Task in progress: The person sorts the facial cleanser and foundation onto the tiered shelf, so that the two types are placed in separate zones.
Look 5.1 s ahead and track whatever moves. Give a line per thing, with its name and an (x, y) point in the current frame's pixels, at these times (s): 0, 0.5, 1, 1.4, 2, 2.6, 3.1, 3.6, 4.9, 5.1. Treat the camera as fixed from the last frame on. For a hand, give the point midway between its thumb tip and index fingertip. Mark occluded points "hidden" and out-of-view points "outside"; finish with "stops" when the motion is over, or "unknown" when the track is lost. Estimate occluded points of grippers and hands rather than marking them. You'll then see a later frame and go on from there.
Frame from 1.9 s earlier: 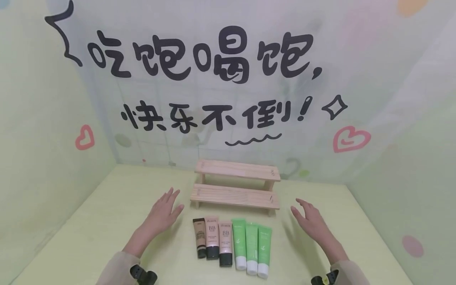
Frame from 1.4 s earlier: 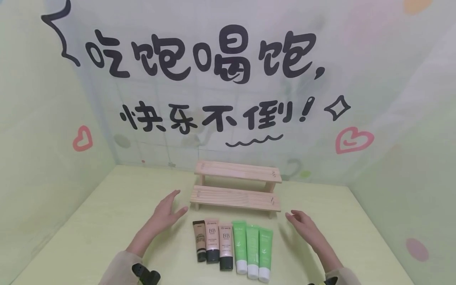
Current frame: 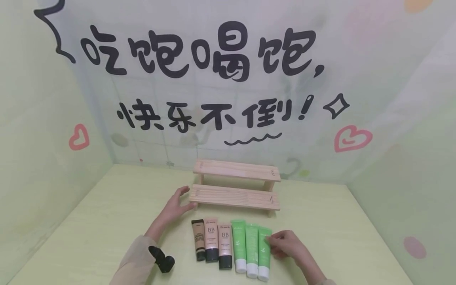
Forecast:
green facial cleanser tube: (264, 253) (264, 252) (263, 252) (263, 252) (264, 252) (263, 240) (250, 224) (237, 210) (217, 158) (215, 153)
right hand: (271, 242) (269, 243) (266, 245) (266, 244) (267, 243) (266, 231) (253, 215) (239, 200) (221, 150) (219, 145)

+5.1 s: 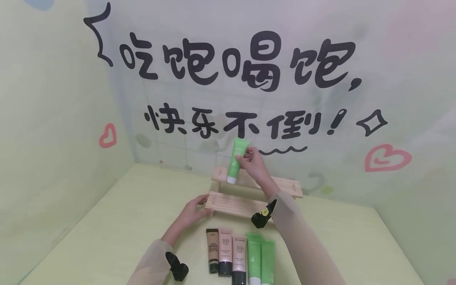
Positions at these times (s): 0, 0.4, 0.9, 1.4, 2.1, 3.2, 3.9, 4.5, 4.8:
right hand: (241, 153) (239, 149) (236, 150) (235, 153) (240, 154) (269, 182) (270, 212) (277, 245) (275, 257)

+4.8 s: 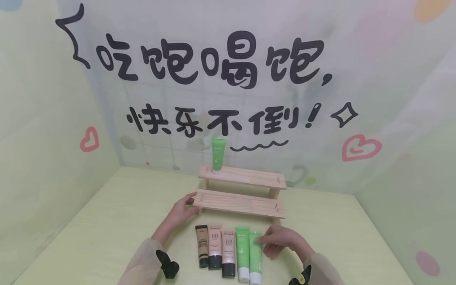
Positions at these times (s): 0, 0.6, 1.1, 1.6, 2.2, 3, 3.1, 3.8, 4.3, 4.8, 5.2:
green facial cleanser tube: (255, 256) (255, 256) (262, 252) (257, 252) (257, 253) (259, 252) (261, 253) (263, 245) (259, 224) (253, 205) (252, 190)
right hand: (261, 247) (254, 251) (261, 238) (254, 243) (255, 248) (257, 249) (259, 250) (260, 242) (257, 220) (253, 201) (252, 184)

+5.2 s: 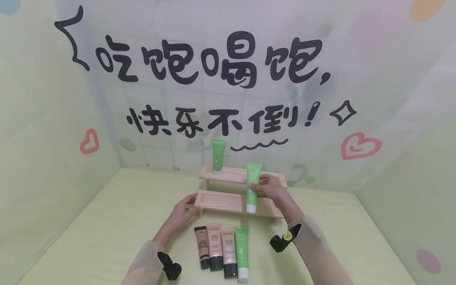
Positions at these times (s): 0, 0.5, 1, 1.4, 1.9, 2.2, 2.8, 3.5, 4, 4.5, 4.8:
green facial cleanser tube: (253, 188) (254, 165) (249, 157) (247, 155) stops
right hand: (253, 183) (257, 161) (252, 153) (248, 151) (245, 152) (245, 154) (244, 160) (251, 175) (245, 210) (247, 235) (243, 244)

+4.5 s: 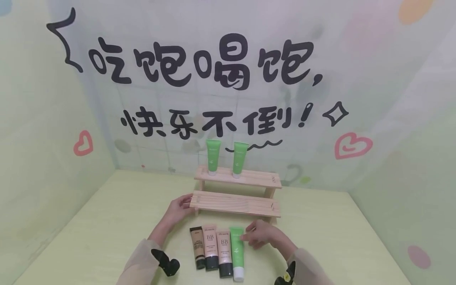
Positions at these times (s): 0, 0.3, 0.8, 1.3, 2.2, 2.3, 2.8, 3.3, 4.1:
green facial cleanser tube: (237, 253) (237, 253) (236, 252) (237, 252) (249, 229) (249, 227) (255, 215) (262, 192) (265, 169)
right hand: (245, 236) (240, 246) (235, 249) (234, 248) (248, 224) (248, 222) (255, 208) (263, 186) (268, 164)

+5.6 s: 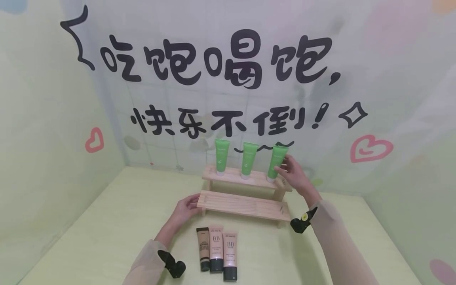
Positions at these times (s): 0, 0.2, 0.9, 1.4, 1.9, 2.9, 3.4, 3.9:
pink BB cream tube with black cap: (230, 256) (230, 256) (230, 256) (230, 256) (230, 255) (232, 251) (232, 246) (230, 232)
right hand: (278, 162) (281, 164) (266, 197) (242, 240) (232, 250) (232, 247) (232, 242) (230, 227)

